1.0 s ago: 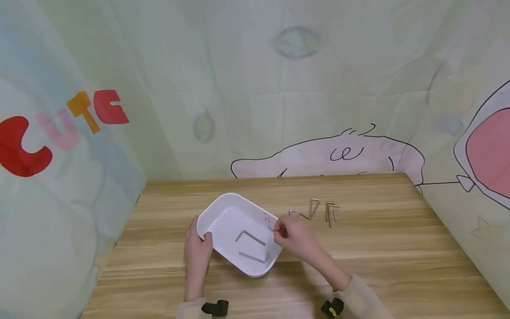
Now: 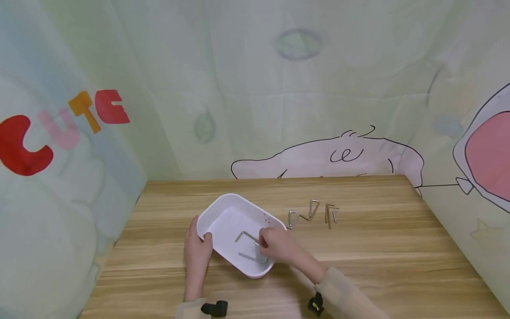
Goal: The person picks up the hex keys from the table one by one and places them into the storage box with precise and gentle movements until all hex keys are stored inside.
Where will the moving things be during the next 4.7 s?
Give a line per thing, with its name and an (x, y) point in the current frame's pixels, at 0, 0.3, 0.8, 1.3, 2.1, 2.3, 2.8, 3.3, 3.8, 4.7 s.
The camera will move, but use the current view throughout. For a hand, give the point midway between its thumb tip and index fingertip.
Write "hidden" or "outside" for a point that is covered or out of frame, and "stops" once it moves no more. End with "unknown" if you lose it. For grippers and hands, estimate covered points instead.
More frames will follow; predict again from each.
right hand: (253, 245) (253, 245) (251, 243) (250, 242) (258, 239) (264, 237) (277, 231) (295, 228) (312, 227) (326, 216)

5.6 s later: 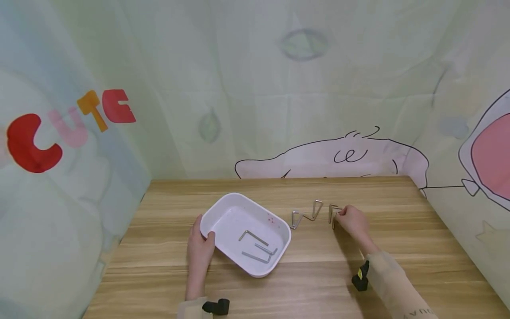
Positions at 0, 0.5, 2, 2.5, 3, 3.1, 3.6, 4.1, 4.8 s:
small silver hex key: (337, 213) (337, 213) (338, 212) (335, 210) (325, 208) (323, 208) (308, 211) (292, 218) (276, 235)
right hand: (328, 216) (328, 220) (330, 218) (327, 215) (317, 212) (314, 212) (301, 215) (286, 223) (268, 236)

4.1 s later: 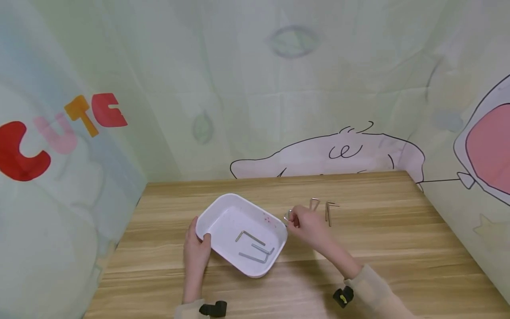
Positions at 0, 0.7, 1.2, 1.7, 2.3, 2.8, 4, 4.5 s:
small silver hex key: (287, 218) (271, 235) (262, 236) hidden hidden hidden (266, 236) (266, 236)
right hand: (281, 222) (264, 236) (258, 237) (255, 231) (255, 229) (254, 231) (263, 226) (271, 223)

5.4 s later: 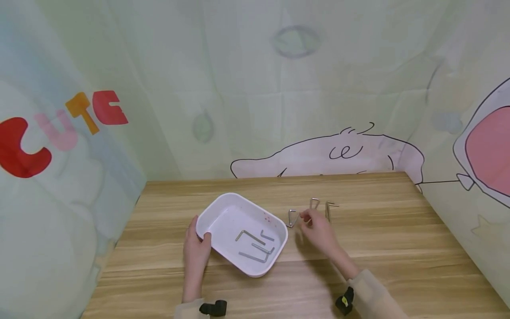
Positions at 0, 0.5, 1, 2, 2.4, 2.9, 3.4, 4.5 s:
long brass-colored hex key: (329, 213) hidden hidden (328, 210) (329, 210) (329, 210) (332, 210) (320, 201)
right hand: (290, 220) (302, 215) (312, 211) (319, 213) (319, 213) (318, 215) (321, 214) (313, 207)

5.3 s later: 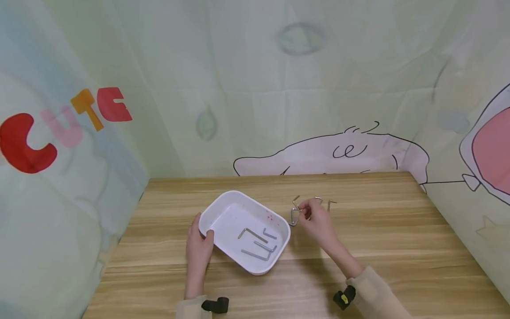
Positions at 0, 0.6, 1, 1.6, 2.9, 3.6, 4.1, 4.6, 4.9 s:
long brass-colored hex key: (296, 204) (276, 210) (265, 215) (251, 228) (241, 238) (246, 248) stops
right hand: (291, 211) (272, 217) (262, 222) (249, 231) (239, 239) (241, 233) (248, 229) (257, 224) (264, 220)

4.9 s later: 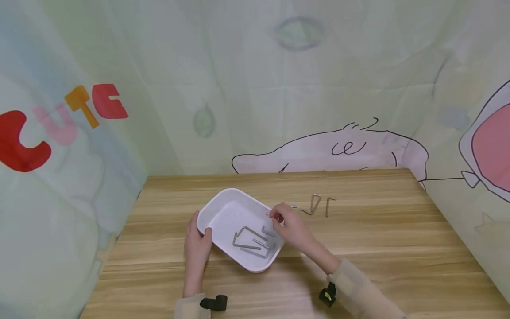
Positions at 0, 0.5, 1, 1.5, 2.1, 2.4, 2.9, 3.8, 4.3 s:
right hand: (262, 218) (275, 213) (286, 212) (297, 212) (308, 206) (312, 205) (317, 204) stops

